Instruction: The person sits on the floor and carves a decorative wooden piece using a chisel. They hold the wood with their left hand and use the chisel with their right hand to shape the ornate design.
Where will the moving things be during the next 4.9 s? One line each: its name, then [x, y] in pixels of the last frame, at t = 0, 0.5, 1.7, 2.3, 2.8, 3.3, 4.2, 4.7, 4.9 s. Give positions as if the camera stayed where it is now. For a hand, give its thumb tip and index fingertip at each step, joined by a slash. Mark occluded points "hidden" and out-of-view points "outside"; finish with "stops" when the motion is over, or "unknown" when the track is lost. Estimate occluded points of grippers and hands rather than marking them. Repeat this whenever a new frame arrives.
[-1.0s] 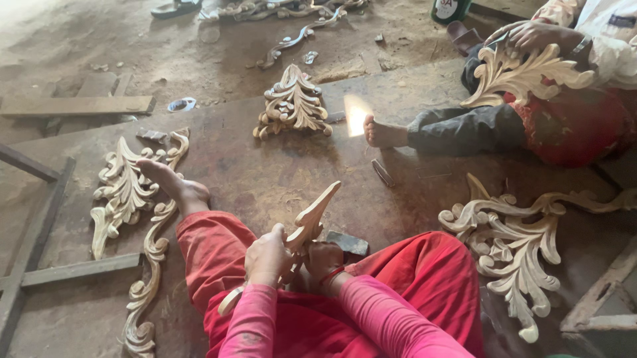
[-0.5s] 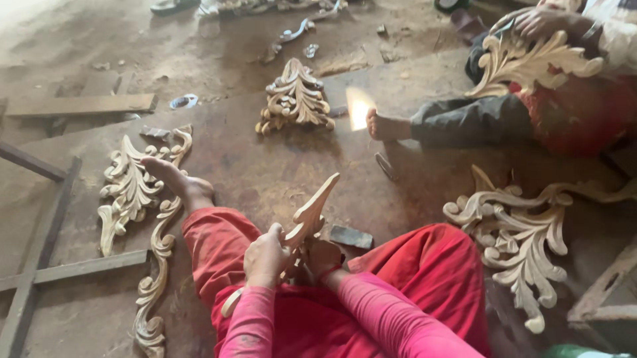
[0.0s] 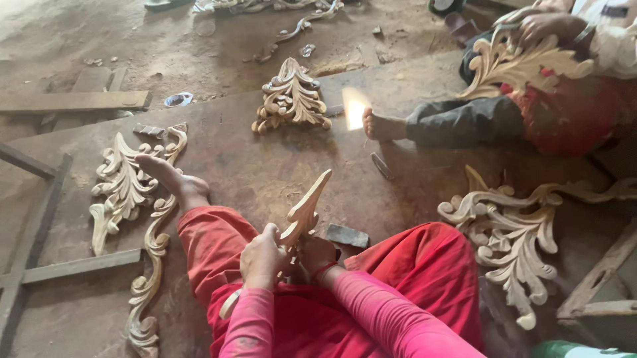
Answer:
carved wooden leaf ornament with pointed tip: [295, 231] [295, 228] [301, 229] [297, 235] [280, 243] [291, 239] [290, 227] [283, 227] [281, 226]
small folded piece of sandpaper: hidden hidden hidden hidden [307, 262] [286, 255] [277, 253] [272, 257] [269, 258]
left hand: [280, 242]/[276, 235] [282, 244]/[276, 236] [289, 248]/[284, 242] [281, 246]/[277, 241] [267, 265]/[256, 257] [282, 262]/[279, 251] [281, 257]/[279, 249] [272, 259]/[269, 255] [272, 258]/[270, 253]
right hand: [302, 247]/[302, 242] [301, 244]/[303, 244] [303, 247]/[306, 244] [307, 255]/[309, 250] [304, 275]/[311, 254] [294, 263]/[287, 253] [283, 273]/[282, 251] [272, 276]/[278, 250] [275, 271]/[275, 250]

